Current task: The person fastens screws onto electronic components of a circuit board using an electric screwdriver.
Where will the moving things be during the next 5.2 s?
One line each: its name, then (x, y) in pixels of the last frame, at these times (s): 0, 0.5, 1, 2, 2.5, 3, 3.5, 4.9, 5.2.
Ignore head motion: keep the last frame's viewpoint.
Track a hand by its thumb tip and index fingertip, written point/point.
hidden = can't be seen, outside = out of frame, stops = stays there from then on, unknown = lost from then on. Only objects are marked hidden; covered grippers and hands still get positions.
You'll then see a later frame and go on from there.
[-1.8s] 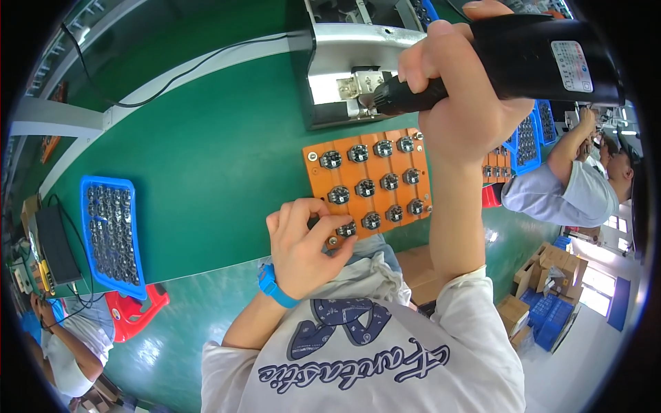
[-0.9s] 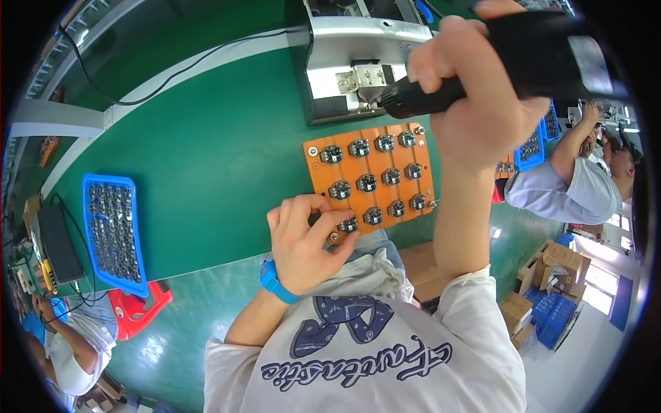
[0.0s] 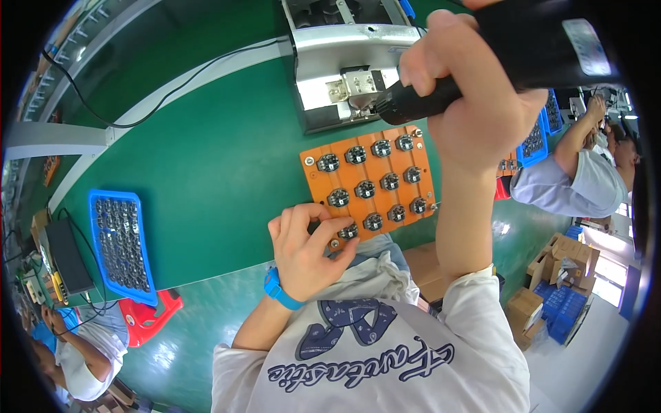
black electric screwdriver: (501, 57) (482, 45) (446, 48) (473, 236) (467, 242) (511, 181) (501, 138) (504, 129) (461, 62)
left hand: (348, 243)/(348, 225) (346, 242)/(346, 224) (348, 244)/(346, 224) (369, 234)/(369, 217) (368, 234)/(368, 218) (370, 236)/(371, 218) (370, 238)/(369, 218) (390, 229)/(392, 212) (390, 230)/(392, 213)
right hand: (452, 15)/outside (407, 2)/outside (410, 46)/(425, 10) (437, 214)/(477, 191) (421, 215)/(455, 207) (491, 158)/(506, 123) (454, 135)/(469, 80) (516, 116)/(513, 77) (421, 2)/outside

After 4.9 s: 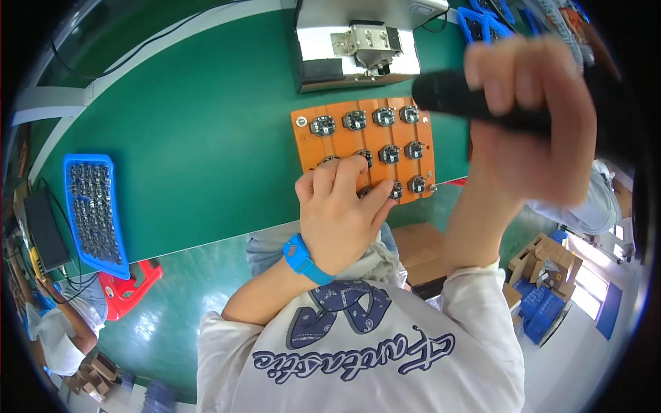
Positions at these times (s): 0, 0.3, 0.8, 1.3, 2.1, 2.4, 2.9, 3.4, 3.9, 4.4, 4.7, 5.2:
black electric screwdriver: (537, 106) (492, 26) (538, 212) (527, 198) (544, 204) (525, 44) (526, 41) (493, 7) (447, 281) (425, 261) (419, 284) (432, 268)
left hand: (382, 205)/(386, 187) (382, 207)/(387, 187) (391, 210)/(401, 176) (406, 199)/(412, 179) (408, 195)/(412, 179) (403, 223)/(414, 188) (317, 214)/(305, 188) (322, 212)/(309, 186) (328, 215)/(328, 187) (329, 215)/(330, 197) stops
right hand: (552, 95)/(551, 53) outside (525, 190)/(558, 167) (506, 173)/(531, 149) (524, 175)/(541, 162) outside unknown

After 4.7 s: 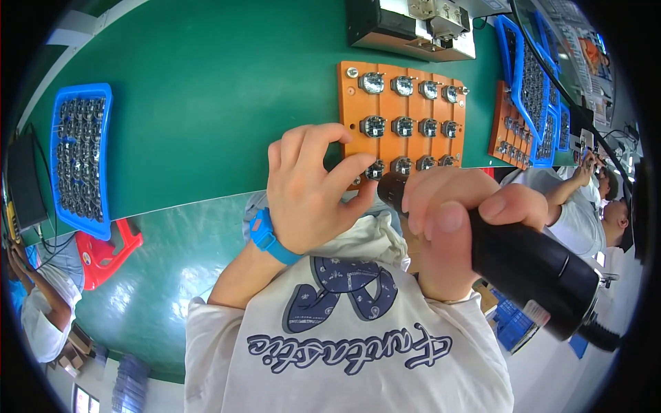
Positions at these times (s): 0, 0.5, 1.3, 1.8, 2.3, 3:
black electric screwdriver: (494, 250) (521, 229) (573, 176) (525, 223) (506, 237) (563, 178)
left hand: (358, 182)/(368, 162) (355, 182)/(365, 161) (360, 188)/(369, 160) (383, 180)/(398, 158) (388, 185)/(404, 164) (377, 188)/(386, 149)
right hand: (431, 208)/(489, 196) (478, 204)/(526, 191) (575, 157)/(601, 127) (502, 200)/(542, 179) (477, 201)/(505, 202) (557, 163)/(567, 145)

